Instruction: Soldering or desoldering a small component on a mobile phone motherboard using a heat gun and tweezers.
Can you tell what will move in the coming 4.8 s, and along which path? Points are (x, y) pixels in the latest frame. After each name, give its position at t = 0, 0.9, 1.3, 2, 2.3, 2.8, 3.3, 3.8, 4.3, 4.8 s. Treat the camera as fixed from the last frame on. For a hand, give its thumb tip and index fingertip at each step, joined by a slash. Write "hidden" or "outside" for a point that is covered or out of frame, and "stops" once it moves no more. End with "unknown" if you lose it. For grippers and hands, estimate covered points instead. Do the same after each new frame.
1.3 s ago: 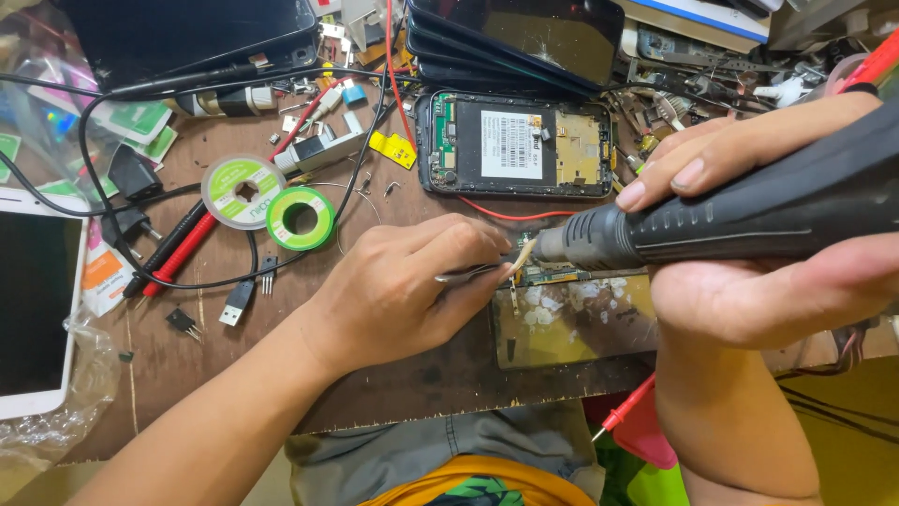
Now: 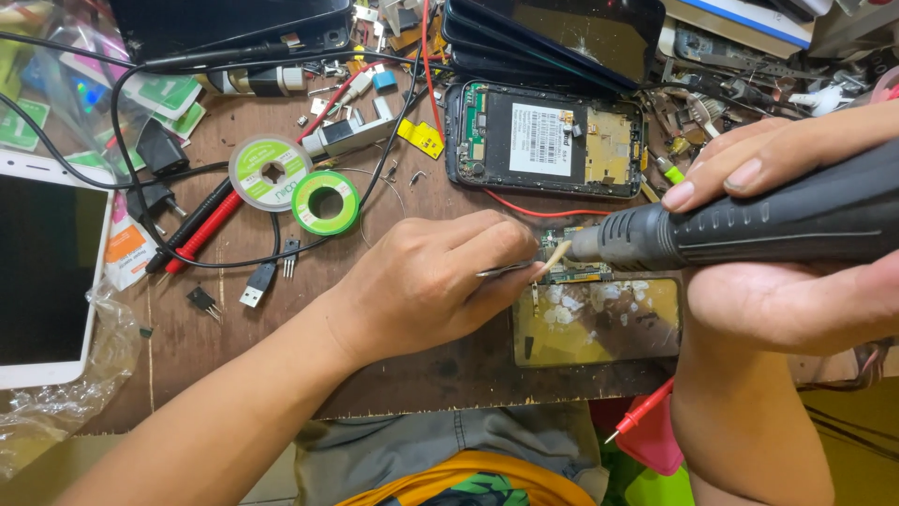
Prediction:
metal tweezers with wooden stick: (523, 267) (523, 266) (524, 267) (523, 269) (523, 268) (519, 266) (516, 262) (513, 253) (508, 254) (504, 261)
left hand: (533, 267)/(511, 261) (530, 266)/(501, 267) (530, 266)/(508, 265) (531, 268)/(511, 265) (531, 266)/(510, 264) (531, 264)/(513, 261) (528, 262)/(519, 254) (527, 254)/(518, 248) (531, 255)/(523, 243) (529, 257)/(526, 247)
right hand: outside/(764, 186) (898, 288)/(755, 185) outside/(769, 174) outside/(771, 170) outside/(773, 171) outside/(764, 170) outside/(772, 188) outside/(769, 168) outside/(778, 168) outside/(818, 106)

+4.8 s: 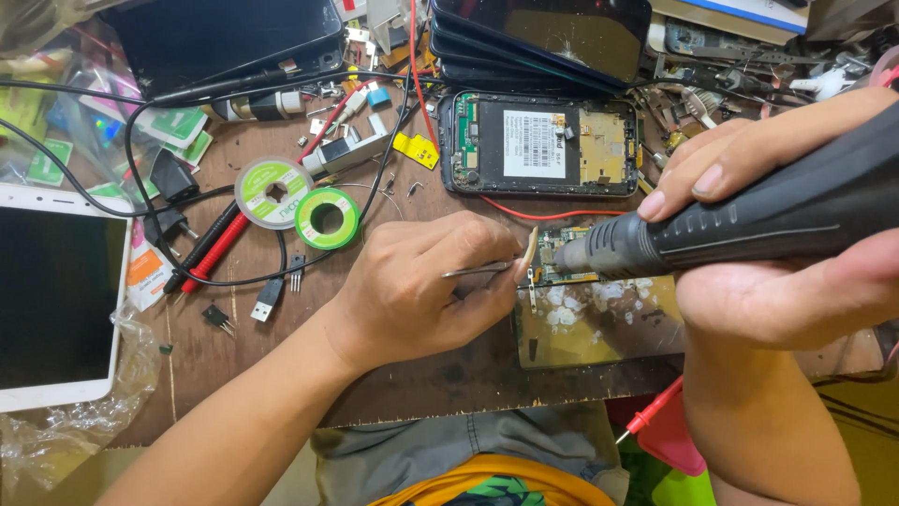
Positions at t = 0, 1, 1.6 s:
left hand: (519, 262)/(515, 252) (521, 268)/(506, 267) (524, 269)/(505, 269)
right hand: outside/(790, 99) outside/(749, 153) outside/(739, 158)

